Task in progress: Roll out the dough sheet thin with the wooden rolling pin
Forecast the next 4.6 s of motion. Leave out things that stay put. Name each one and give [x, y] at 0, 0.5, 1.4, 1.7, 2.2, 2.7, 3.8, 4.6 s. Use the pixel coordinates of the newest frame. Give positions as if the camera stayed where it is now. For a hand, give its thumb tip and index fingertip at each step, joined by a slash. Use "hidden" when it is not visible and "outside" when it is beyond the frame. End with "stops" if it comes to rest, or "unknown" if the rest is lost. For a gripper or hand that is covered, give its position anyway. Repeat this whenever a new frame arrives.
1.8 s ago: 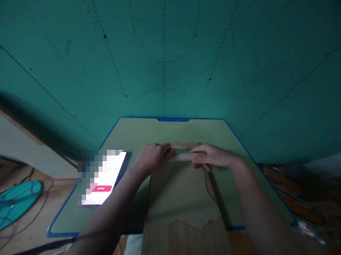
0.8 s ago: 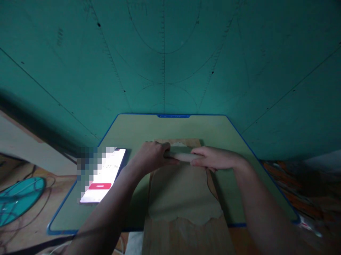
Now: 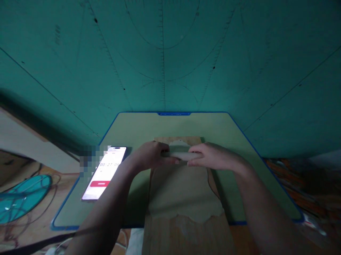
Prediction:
wooden rolling pin: [182, 156] [182, 152] [177, 150] [178, 153] [186, 187] [181, 183] [177, 182] [180, 159]
left hand: [177, 161]/[166, 159] [164, 157]/[163, 155] [155, 147]/[152, 147] [151, 156]/[152, 155] [161, 195]/[158, 195] [156, 177]/[149, 179] [142, 185]/[141, 181] [149, 189]/[144, 167]
right hand: [187, 164]/[193, 163] [192, 154]/[203, 157] [197, 142]/[199, 149] [204, 146]/[201, 150] [221, 172]/[219, 178] [217, 169]/[214, 173] [211, 169]/[212, 173] [175, 152]/[175, 136]

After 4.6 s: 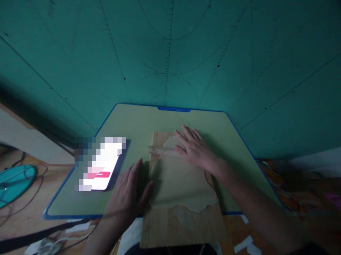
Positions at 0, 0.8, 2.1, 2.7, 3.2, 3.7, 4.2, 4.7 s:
wooden rolling pin: [178, 154] [195, 143] [207, 139] [209, 139] [208, 139] [179, 178] [181, 172] [171, 150]
pale dough sheet: [181, 176] [184, 174] [192, 246] [176, 189] [183, 179] stops
left hand: [147, 181]/[143, 160] [167, 206]/[172, 179] outside/[163, 236] [178, 193]/[181, 170] [169, 176]/[167, 156] [141, 171]/[138, 154] [153, 181]/[143, 157] [165, 183]/[147, 156]
right hand: [174, 147]/[175, 131] [197, 147]/[196, 143] [208, 142]/[207, 145] [209, 142]/[207, 144] [209, 142]/[206, 140] [185, 184]/[179, 175] [173, 177]/[170, 157] [159, 152]/[160, 141]

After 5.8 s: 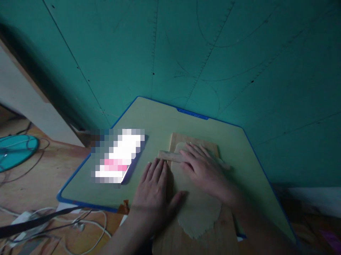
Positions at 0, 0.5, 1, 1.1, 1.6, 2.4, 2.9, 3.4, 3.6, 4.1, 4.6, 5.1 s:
wooden rolling pin: [193, 161] [189, 144] [188, 144] [188, 143] [189, 141] [188, 152] [214, 135] [236, 152] [234, 152] [232, 159] [229, 163] [229, 164]
pale dough sheet: [196, 187] [196, 187] [196, 187] [196, 187] [196, 187] [196, 187] [200, 187] [201, 192] [200, 187] [201, 181] [206, 187] [206, 187]
left hand: [182, 192]/[170, 160] [184, 196]/[171, 161] [182, 195]/[171, 159] [182, 196]/[171, 159] [181, 194]/[170, 160] [180, 192]/[169, 160] [179, 157]/[174, 142] [190, 170]/[182, 148] [188, 166]/[181, 145] [172, 135]/[162, 144] [172, 147]/[161, 152] [173, 146]/[160, 155]
right hand: [183, 161]/[178, 151] [178, 136]/[178, 128] unknown

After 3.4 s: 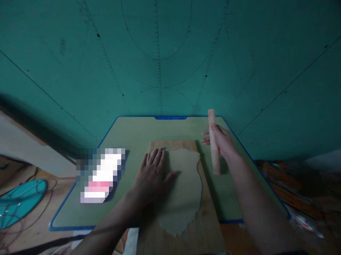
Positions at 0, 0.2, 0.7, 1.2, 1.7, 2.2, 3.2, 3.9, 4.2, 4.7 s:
wooden rolling pin: [214, 142] [213, 142] [213, 150] [212, 154] stops
pale dough sheet: [178, 188] [177, 185] [174, 179] [173, 183] stops
left hand: [175, 171]/[165, 152] [174, 168]/[164, 150] [153, 143]/[148, 154] [155, 154]/[147, 161] [155, 153]/[144, 165] [156, 160]/[147, 166] [156, 163]/[147, 166] [157, 165]/[148, 164] [152, 173]/[148, 163] [155, 169]/[145, 174]
right hand: [209, 123]/[207, 126] [208, 124]/[205, 127] [199, 136]/[202, 138] [195, 148]/[198, 145] [193, 149]/[197, 145] stops

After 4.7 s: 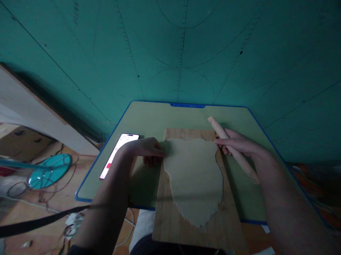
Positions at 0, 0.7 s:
left hand: [169, 158]/[158, 162] [169, 165]/[158, 169]

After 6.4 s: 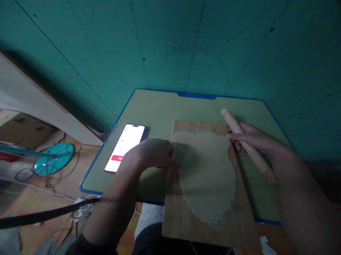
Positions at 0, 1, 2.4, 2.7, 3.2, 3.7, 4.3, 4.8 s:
left hand: [178, 168]/[161, 168] [178, 167]/[166, 161] [167, 158]/[173, 155] [169, 157]/[171, 156] [158, 168]/[167, 158] [167, 162]/[170, 161] [154, 162]/[162, 156] [165, 160]/[169, 160]

